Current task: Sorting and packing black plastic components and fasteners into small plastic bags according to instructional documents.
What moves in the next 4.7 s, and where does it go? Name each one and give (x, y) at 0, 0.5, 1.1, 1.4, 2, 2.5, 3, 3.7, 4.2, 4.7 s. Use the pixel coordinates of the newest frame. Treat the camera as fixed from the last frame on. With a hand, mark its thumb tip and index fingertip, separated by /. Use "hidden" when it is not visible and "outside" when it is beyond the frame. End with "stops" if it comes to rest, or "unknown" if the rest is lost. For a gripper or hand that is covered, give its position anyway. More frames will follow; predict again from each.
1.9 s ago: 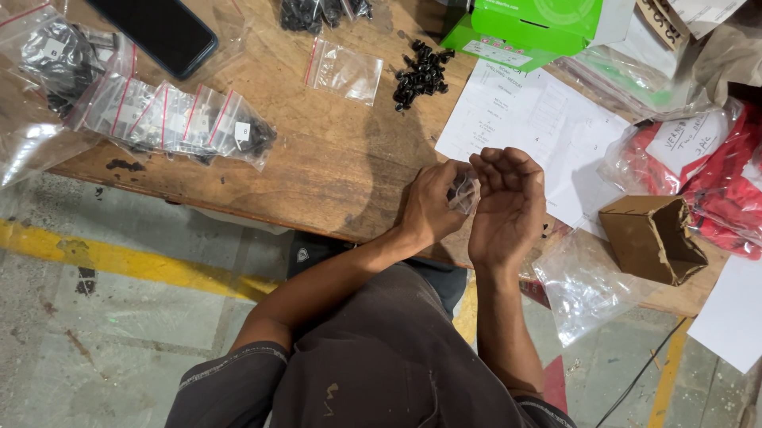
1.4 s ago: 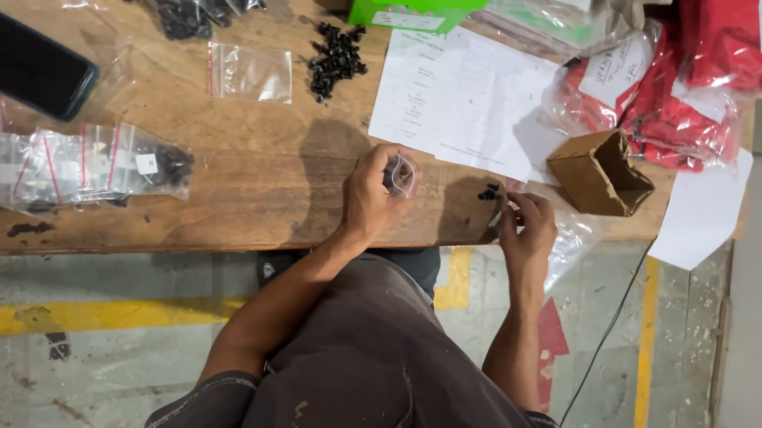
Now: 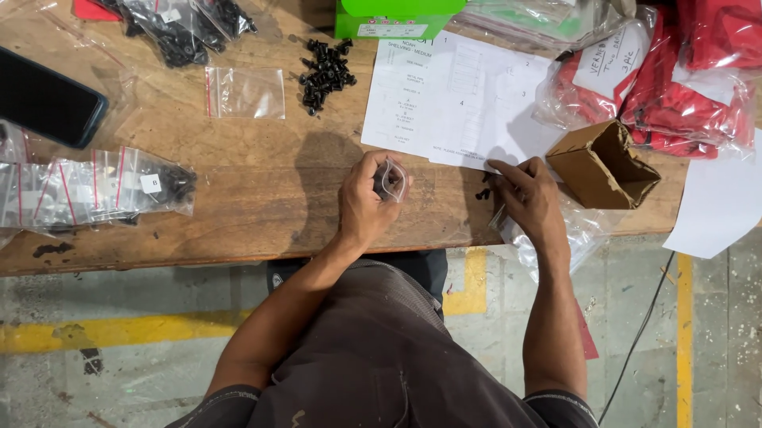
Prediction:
small clear zip bag of black fasteners: (389, 181) (391, 181) (393, 180) (391, 177) (394, 172) (399, 170) (413, 161) (411, 173) (414, 175) (408, 165)
small bunch of black screws: (485, 190) (484, 196) (486, 194) (487, 191) (489, 186) (492, 181) (463, 132) (428, 160) (429, 158) hidden
left hand: (411, 178)/(398, 161) (411, 178)/(400, 162) (413, 177)/(401, 161) (413, 176)/(401, 159) (419, 171)/(404, 155) (419, 172)/(407, 152) (426, 164)/(416, 148) (423, 167)/(412, 151) (426, 171)/(414, 150) (413, 178)/(395, 121)
right hand: (496, 183)/(494, 166) (536, 169)/(532, 163) (490, 199)/(491, 181) (537, 189)/(530, 190) (491, 201)/(493, 185) (523, 173)/(495, 161) (498, 114)/(477, 111) (454, 141)/(438, 137) (453, 148)/(435, 140) (416, 163)/(412, 136)

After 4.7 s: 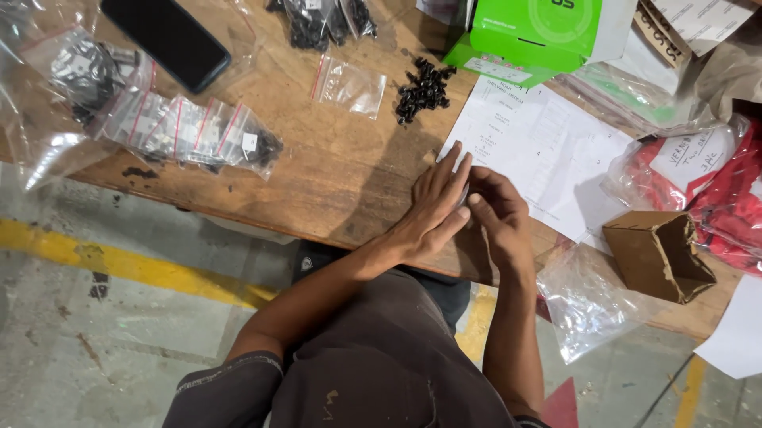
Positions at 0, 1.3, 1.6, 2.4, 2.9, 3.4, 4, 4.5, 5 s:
small clear zip bag of black fasteners: (464, 197) (443, 195) (446, 186) (418, 180) (444, 181) (446, 187) (462, 183) (515, 96) (521, 98)
left hand: (466, 211)/(465, 154) (442, 191)/(445, 182) (439, 179)/(439, 172) (437, 179)/(433, 173) (449, 182)/(446, 173) (453, 183)/(456, 176) (453, 183)/(457, 174) (447, 173)/(448, 168) (446, 175)/(446, 171)
right hand: (471, 198)/(474, 173) (457, 189)/(458, 184) (454, 174)/(451, 175) unknown

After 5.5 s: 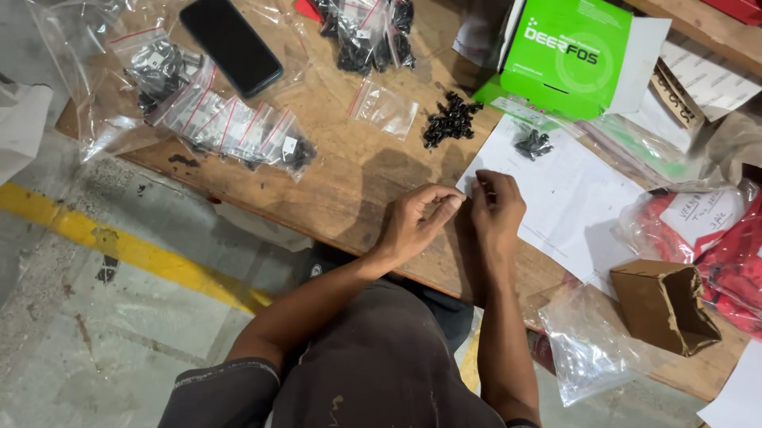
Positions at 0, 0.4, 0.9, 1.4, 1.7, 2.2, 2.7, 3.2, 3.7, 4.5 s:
small bunch of black screws: hidden hidden (470, 134) (502, 170) (496, 169) (487, 166) (495, 176) (502, 186) (531, 193) (569, 202)
right hand: (480, 181)/(481, 171) (467, 164)/(472, 154) (470, 140)/(476, 127) (512, 162)/(510, 155) (483, 148)/(483, 140) (500, 157)/(494, 149) (464, 147)/(466, 139) (541, 184)/(517, 174) (596, 193)/(594, 176) (548, 216)/(595, 199)

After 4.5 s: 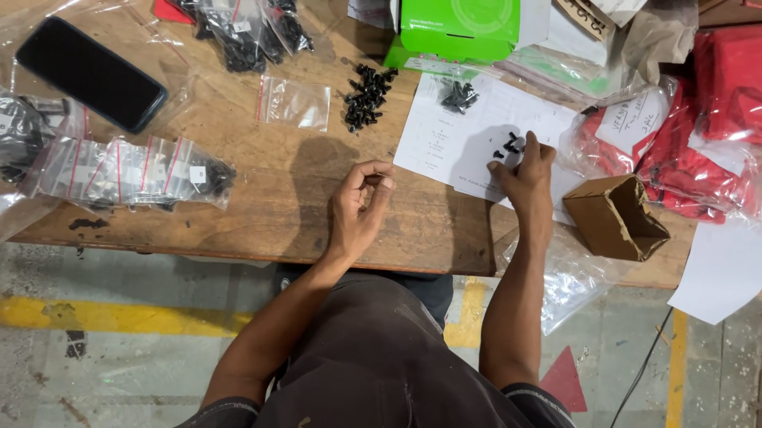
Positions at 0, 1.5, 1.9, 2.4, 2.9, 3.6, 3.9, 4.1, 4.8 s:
small bunch of black screws: (510, 146) (507, 127) stops
small bunch of black screws: hidden (384, 114) (388, 112) (425, 135) (389, 106) (386, 102) (413, 116) hidden hidden
right hand: (494, 163)/(535, 134) (392, 117)/(387, 107) (401, 126)/(392, 113) (427, 122)/(421, 117) (389, 114)/(391, 101) (383, 106)/(382, 94) (421, 95)/(418, 100) (412, 100)/(409, 97) (387, 110)/(392, 104)

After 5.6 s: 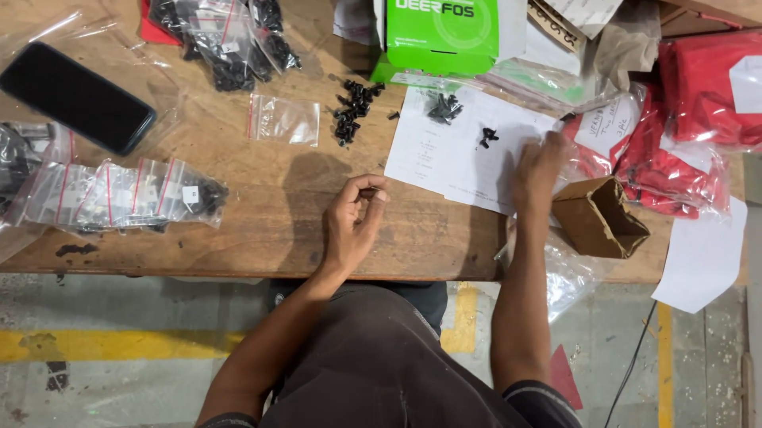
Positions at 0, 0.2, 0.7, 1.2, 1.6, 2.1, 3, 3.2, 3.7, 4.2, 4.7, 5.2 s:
small bunch of black screws: hidden hidden hidden hidden (415, 129) (377, 94) (400, 106) (410, 116) (388, 94) (415, 135) hidden hidden
right hand: (532, 143)/(550, 131) (510, 143)/(537, 130) (542, 164)/(542, 153) (392, 118)/(385, 107) (405, 111)/(401, 100) (373, 99)/(374, 87) (389, 104)/(392, 95) (403, 102)/(398, 102) (375, 98)/(377, 87) (426, 115)/(417, 117) (523, 173)/(531, 163) (496, 174)/(535, 166)

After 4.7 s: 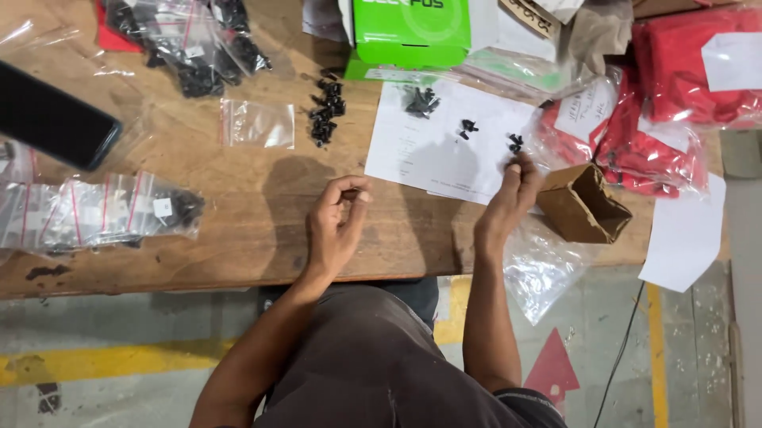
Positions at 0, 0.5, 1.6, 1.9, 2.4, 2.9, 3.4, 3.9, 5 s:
small bunch of black screws: hidden hidden hidden hidden hidden hidden (313, 130) (352, 148) (314, 131)
left hand: (366, 196)/(365, 181) (366, 195)/(366, 182) (367, 197)/(367, 186) (367, 199)/(367, 187) (369, 201)/(368, 188) (358, 204)/(358, 193) (322, 224)/(321, 215) stops
right hand: (510, 165)/(518, 154) (483, 166)/(522, 156) (507, 185)/(523, 169) (511, 180)/(520, 168) (515, 190)/(528, 174) (432, 168)/(433, 155) (314, 140)/(313, 120) (355, 141)/(342, 129) (311, 138)/(315, 126)

